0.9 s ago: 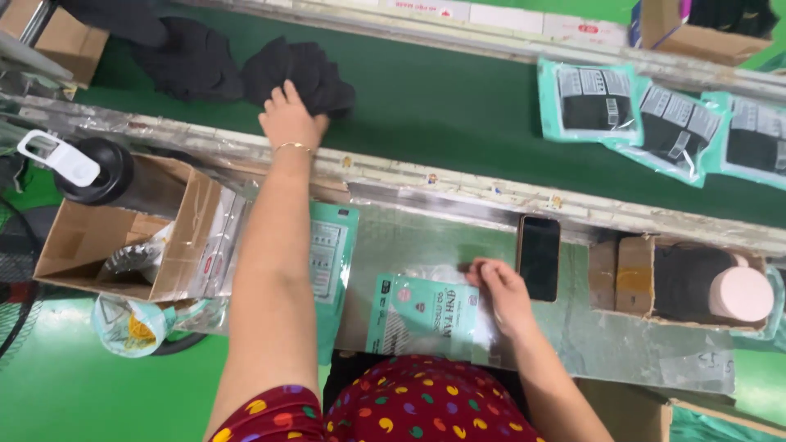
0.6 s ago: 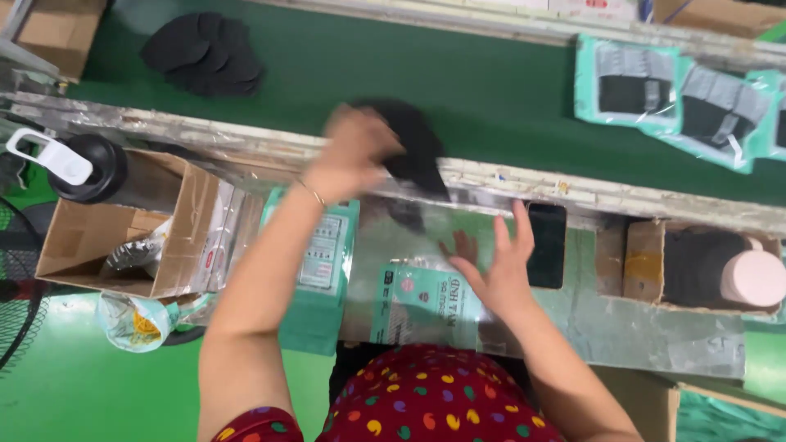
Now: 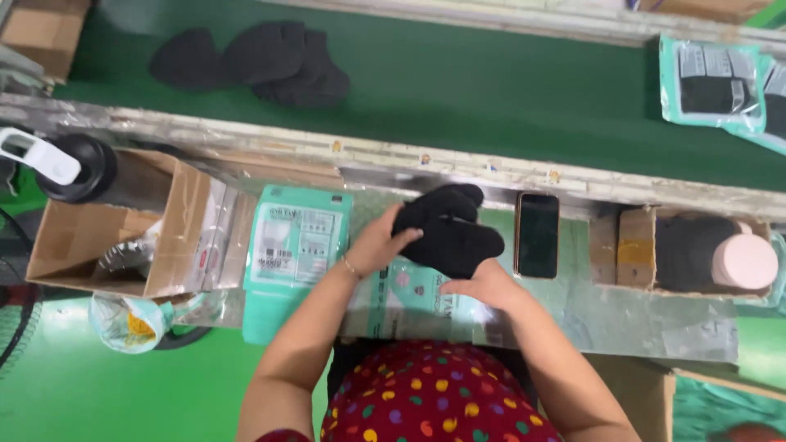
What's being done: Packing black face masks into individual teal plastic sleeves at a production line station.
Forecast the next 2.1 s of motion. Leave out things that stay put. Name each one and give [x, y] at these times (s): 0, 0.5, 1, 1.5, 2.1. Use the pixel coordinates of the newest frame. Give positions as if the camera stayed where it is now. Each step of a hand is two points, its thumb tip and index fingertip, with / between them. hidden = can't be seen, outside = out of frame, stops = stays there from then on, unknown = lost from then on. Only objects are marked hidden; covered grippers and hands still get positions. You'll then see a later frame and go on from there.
stack of black face masks: [447, 230] [447, 244] [446, 258] [478, 245] [468, 222]
teal plastic sleeve: [298, 246] [298, 246] [298, 246] [303, 236] [360, 199]
left hand: [418, 229]/[411, 200] [432, 284]/[420, 210] [420, 279]/[423, 220] [336, 198]/[332, 184] [400, 239]/[410, 227]
right hand: [443, 286]/[439, 236] [446, 273]/[446, 243] [439, 282]/[465, 232] [462, 263]/[462, 250] [454, 243]/[454, 235]

